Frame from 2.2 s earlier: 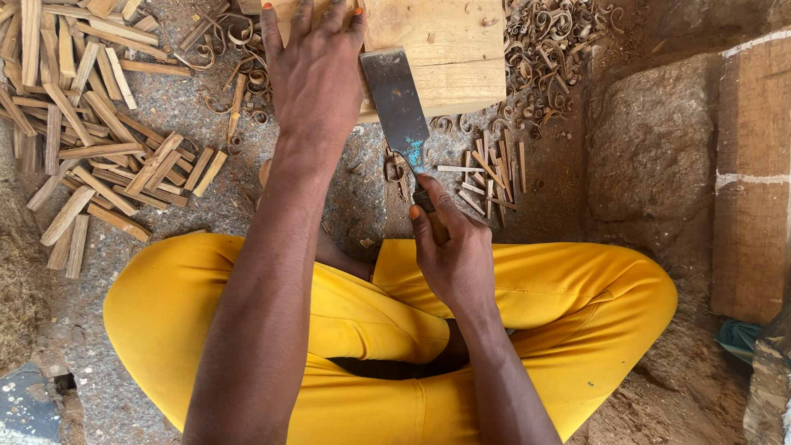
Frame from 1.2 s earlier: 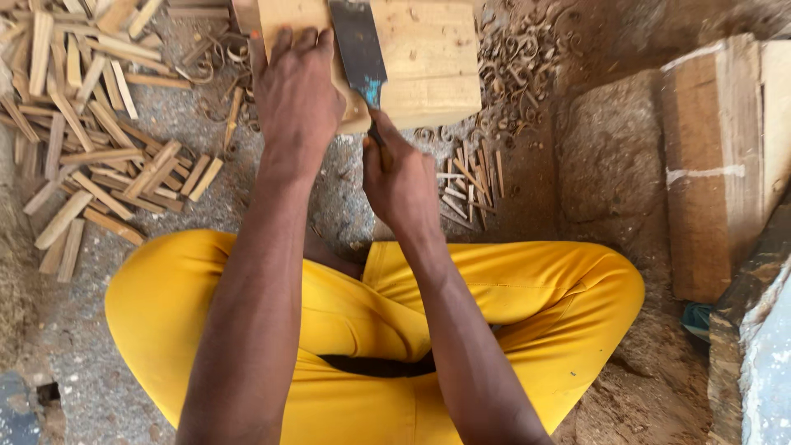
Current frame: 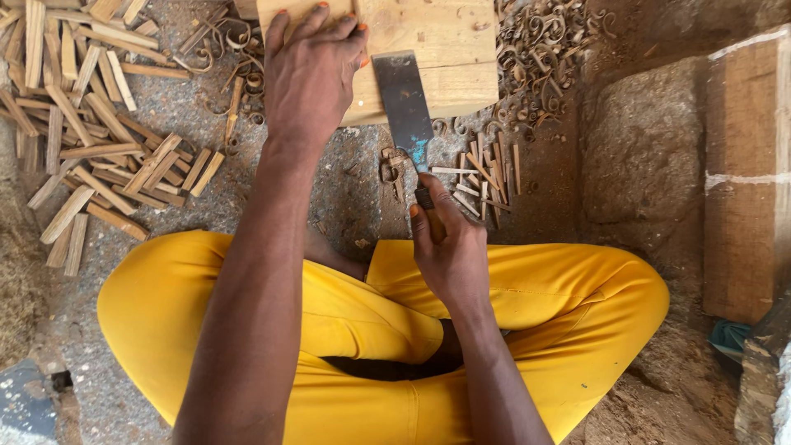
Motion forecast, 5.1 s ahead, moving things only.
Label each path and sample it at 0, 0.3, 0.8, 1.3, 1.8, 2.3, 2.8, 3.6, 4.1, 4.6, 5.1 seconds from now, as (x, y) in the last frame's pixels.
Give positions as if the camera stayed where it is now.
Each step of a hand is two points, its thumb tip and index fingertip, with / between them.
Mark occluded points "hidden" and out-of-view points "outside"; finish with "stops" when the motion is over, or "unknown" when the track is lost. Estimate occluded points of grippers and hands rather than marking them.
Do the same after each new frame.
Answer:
wide-bladed chisel with blue paint: (414, 140) (409, 139) (405, 135) (391, 104) (394, 72) (404, 133) (376, 107) (426, 99) (427, 131) (424, 130) (423, 155)
thin shaved wooden stick: (358, 19) (363, 23) (363, 25) (353, 11) (355, 22) (355, 22) (349, 10) (345, 15) (348, 22) (391, 42) (488, 113)
left hand: (355, 57)/(364, 38) (332, 59)/(366, 34) (340, 62)/(366, 34) (338, 66)/(357, 18) (319, 49)/(320, 4) (320, 52)/(323, 6) (327, 48)/(323, 6) (324, 54)/(352, 27) (344, 16)/outside (393, 41)/outside (479, 80)/(474, 44)
right hand: (416, 208)/(425, 177) (415, 213)/(421, 178) (409, 210)/(415, 176) (397, 178)/(400, 144) (392, 147)/(398, 115) (406, 213)/(415, 181) (383, 177)/(388, 143) (427, 175)/(435, 145) (426, 200)/(435, 168) (417, 201)/(430, 162) (415, 205)/(425, 175)

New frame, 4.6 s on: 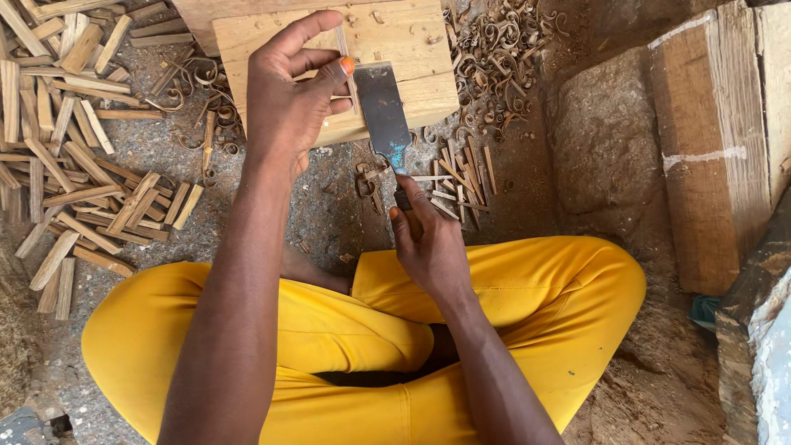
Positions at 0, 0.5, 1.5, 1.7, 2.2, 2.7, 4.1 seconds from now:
wide-bladed chisel with blue paint: (393, 146) (396, 169) (390, 145) (387, 143) (388, 141) (386, 133) (353, 91)
thin shaved wooden stick: (349, 68) (448, 124) hidden hidden hidden hidden hidden
thicker brown wooden stick: hidden hidden hidden hidden hidden (143, 39) outside
left hand: (350, 67)/(335, 18) (434, 95)/(425, 62) outside/(41, 6) (78, 79)/(90, 80) (134, 131)/(141, 111) (131, 25)/(121, 2) outside
right hand: (395, 214)/(403, 175) (394, 217)/(400, 188) (393, 213)/(400, 177) (390, 212)/(399, 176) (390, 210)/(398, 172) (390, 203)/(398, 168) (356, 152)/(359, 121)

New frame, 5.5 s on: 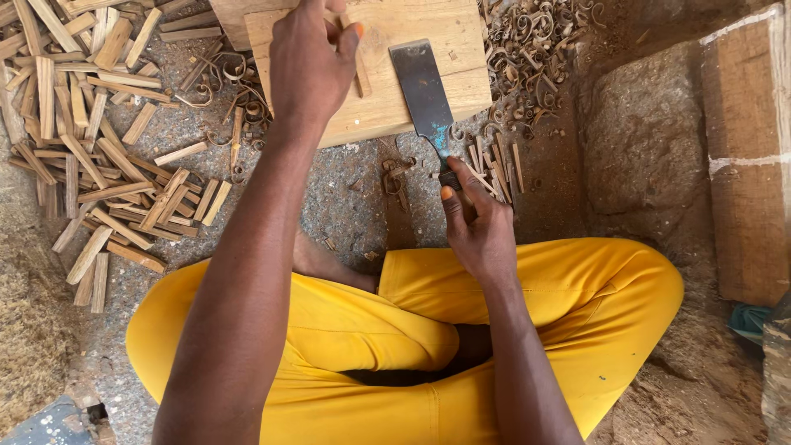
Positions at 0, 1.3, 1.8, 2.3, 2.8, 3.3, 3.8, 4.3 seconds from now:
wide-bladed chisel with blue paint: (436, 127) (434, 122) (432, 120) (432, 122) (432, 118) (432, 120) (426, 146) (409, 168)
thicker brown wooden stick: (357, 59) (351, 37) (347, 30) (349, 26) (364, 31) (352, 47) (359, 47) (359, 45)
left hand: (358, 30)/(340, 5) (348, 82)/(356, 51) (362, 62)/(350, 53) (356, 35)/(351, 31) (364, 41)/(362, 26) (351, 84)/(357, 62) (358, 76)/(361, 60) (341, 86)/(354, 70)
right hand: (443, 190)/(454, 160) (438, 185)/(449, 153) (436, 186)/(445, 153) (437, 186)/(446, 153) (436, 184)/(447, 151) (436, 185)/(446, 151) (433, 220)/(439, 183) (418, 239)/(423, 204)

